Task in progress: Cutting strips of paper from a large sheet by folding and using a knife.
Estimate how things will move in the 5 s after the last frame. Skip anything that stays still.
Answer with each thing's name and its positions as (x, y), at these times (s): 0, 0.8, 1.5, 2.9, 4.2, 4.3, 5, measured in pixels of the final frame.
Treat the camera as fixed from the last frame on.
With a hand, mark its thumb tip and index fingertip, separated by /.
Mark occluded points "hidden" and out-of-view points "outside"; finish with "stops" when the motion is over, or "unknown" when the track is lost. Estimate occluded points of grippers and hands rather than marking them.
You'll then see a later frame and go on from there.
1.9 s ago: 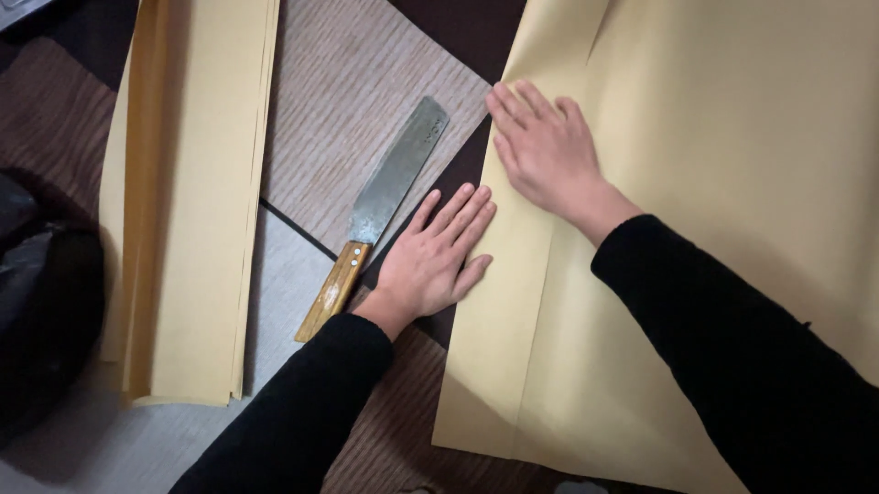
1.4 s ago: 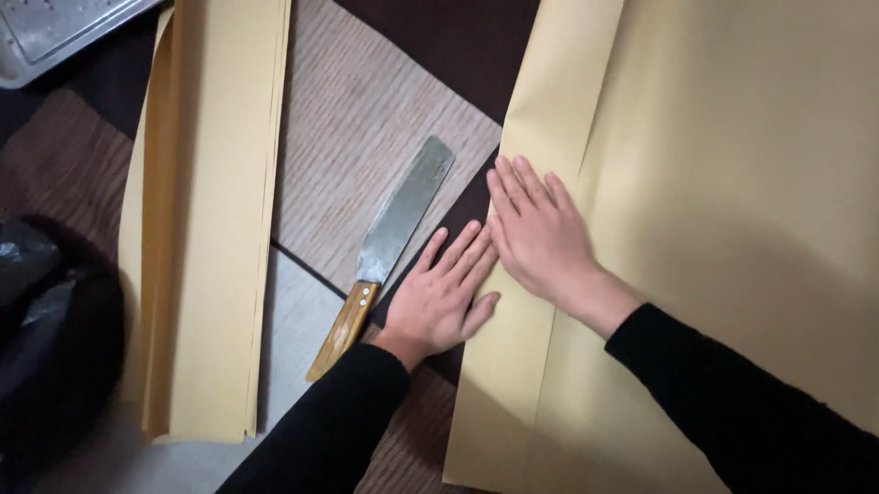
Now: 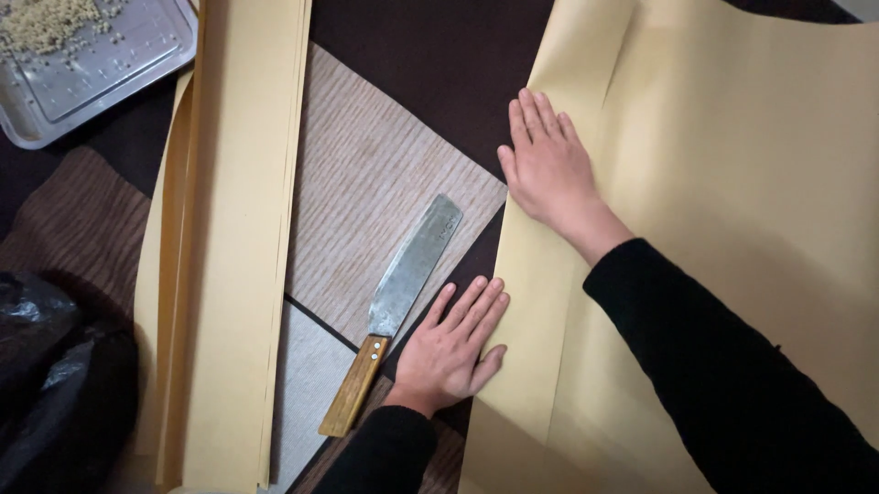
large yellow paper sheet: (714, 281) (717, 274) (701, 262) (696, 260) outside stops
left hand: (502, 346)/(507, 291) (503, 342)/(502, 285) (498, 339)/(497, 283) (498, 338)/(498, 282) (528, 330)/(503, 278) (578, 312)/(546, 251) outside
right hand: (499, 150)/(514, 105) (493, 171)/(513, 124) (502, 88)/(520, 49) (499, 71)/(523, 25) (607, 262)/(582, 274) (688, 231)/(651, 252) outside

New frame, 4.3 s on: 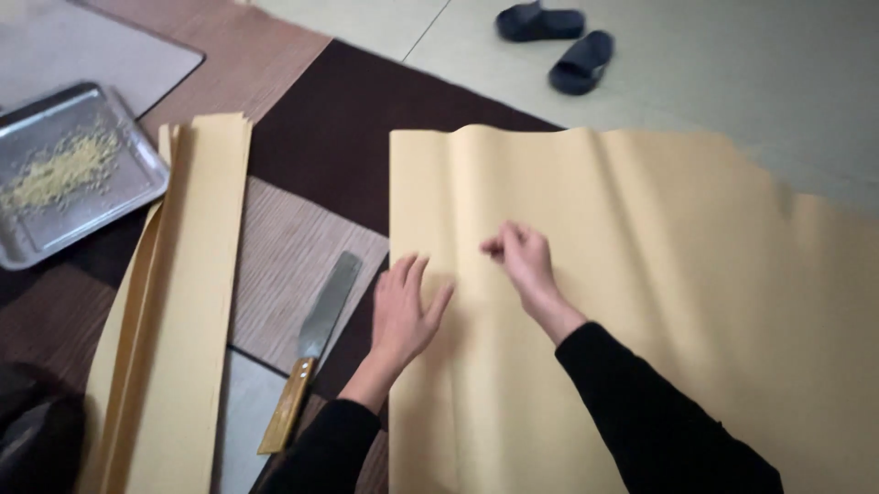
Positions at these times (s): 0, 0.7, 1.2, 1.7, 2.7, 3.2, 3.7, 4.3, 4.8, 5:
wooden-handled knife: (313, 346) (313, 346) (313, 346) (313, 346) (313, 346) (313, 346) (313, 346) (324, 378) outside outside
left hand: (451, 289)/(426, 258) (532, 166)/(523, 146) (553, 273)/(526, 222) (402, 396)/(401, 357) (412, 415)/(416, 373) (401, 403)/(398, 361) (376, 427)/(373, 393) (328, 429)/(298, 392) outside outside
right hand: (501, 226)/(488, 245) (545, 180)/(524, 161) (522, 181)/(500, 181) (442, 321)/(436, 288) (435, 358)/(423, 318) (427, 365)/(414, 323) (428, 367)/(415, 324) (421, 362)/(412, 327) (414, 358)/(417, 317) (413, 360)/(419, 313)

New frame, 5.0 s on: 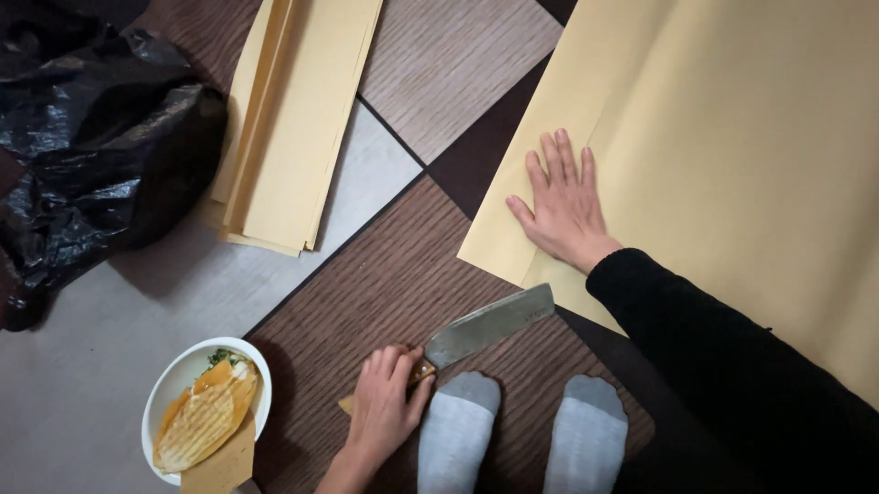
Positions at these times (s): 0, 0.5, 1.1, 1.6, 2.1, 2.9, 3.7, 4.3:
wooden-handled knife: (448, 344) (443, 347) (437, 346) (429, 317) (422, 324) (424, 317) (424, 310) (429, 293)
left hand: (430, 380)/(419, 350) (427, 389)/(418, 358) (422, 388)/(412, 356) (424, 364)/(407, 339) (419, 371)/(402, 346) (423, 363)/(405, 338) (425, 353)/(406, 329) (433, 333)/(416, 310)

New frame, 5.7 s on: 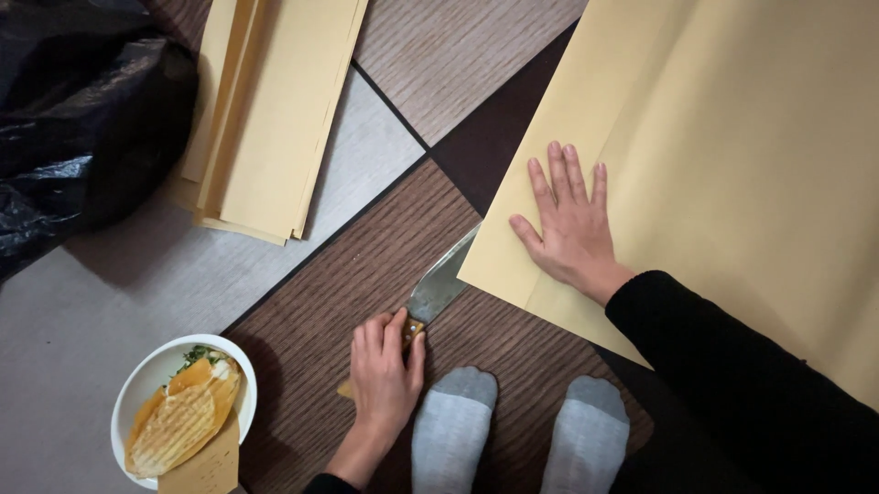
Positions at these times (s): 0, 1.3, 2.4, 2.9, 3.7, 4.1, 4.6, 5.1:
wooden-handled knife: (430, 298) (448, 247) (455, 232) (463, 214) (465, 205) (465, 205) (464, 206) (461, 218)
left hand: (420, 336)/(402, 310) (439, 282)/(425, 258) (446, 268)/(432, 243) (453, 249)/(439, 224) (499, 258)/(510, 230) (504, 258)/(507, 223) (468, 242)/(447, 202) (453, 254)/(437, 226)
right hand: (516, 218)/(538, 159) (513, 218)/(536, 159) (510, 233)/(532, 173) (511, 234)/(532, 174) (526, 184)/(533, 142) (558, 80)/(580, 26) (557, 80)/(585, 20) (562, 74)/(585, 19)

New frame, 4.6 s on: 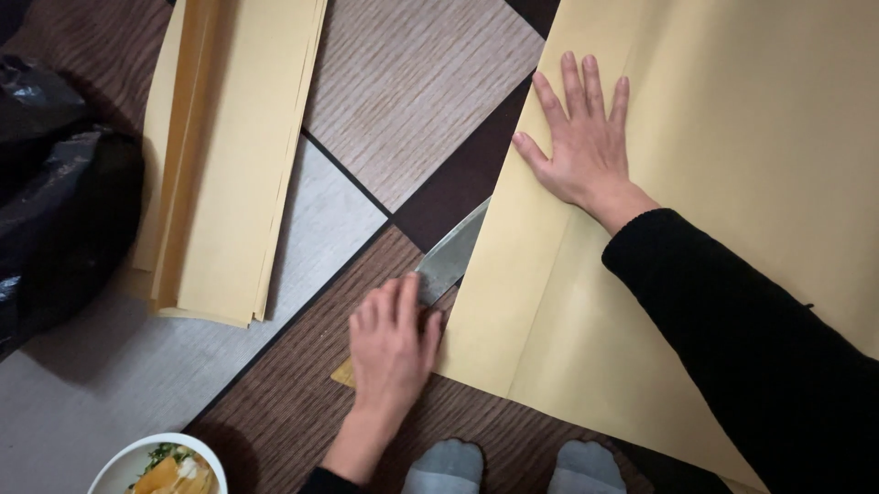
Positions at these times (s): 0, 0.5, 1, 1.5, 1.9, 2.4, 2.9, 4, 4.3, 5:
wooden-handled knife: (430, 279) (429, 290) (431, 283) (436, 263) (442, 242) (448, 218) (456, 194) (468, 169) (474, 156) (483, 120)
left hand: (438, 314)/(412, 275) (423, 328)/(404, 300) (426, 321)/(405, 294) (432, 300)/(411, 273) (436, 278)/(417, 251) (440, 255)/(422, 229) (446, 230)/(430, 204) (461, 206)/(445, 182) (467, 194)/(449, 168) (478, 163)/(459, 138)
right hand: (521, 136)/(546, 71) (525, 131)/(546, 71) (528, 130)/(547, 71) (531, 129)/(550, 71) (533, 129)/(560, 69) (534, 128)/(563, 68) (534, 127)/(565, 67) (527, 127)/(557, 67) stops

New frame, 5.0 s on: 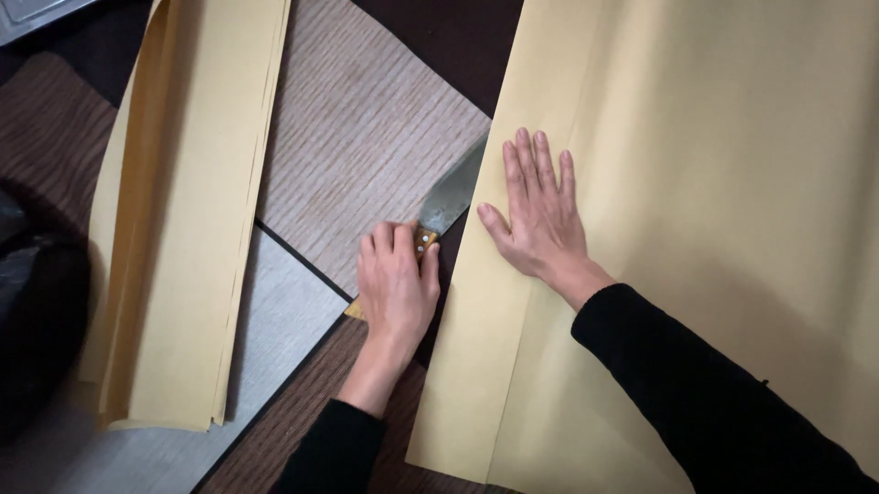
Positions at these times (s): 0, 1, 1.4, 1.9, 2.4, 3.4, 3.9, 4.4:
wooden-handled knife: (438, 210) (449, 188) (453, 173) (459, 145) (463, 113) (473, 96) (475, 76) (475, 58)
left hand: (437, 251)/(416, 229) (445, 227)/(426, 204) (449, 213)/(428, 190) (454, 186)/(434, 162) (461, 157)/(441, 132) (469, 138)/(449, 114) (473, 118)/(453, 95) (474, 98)/(455, 74)

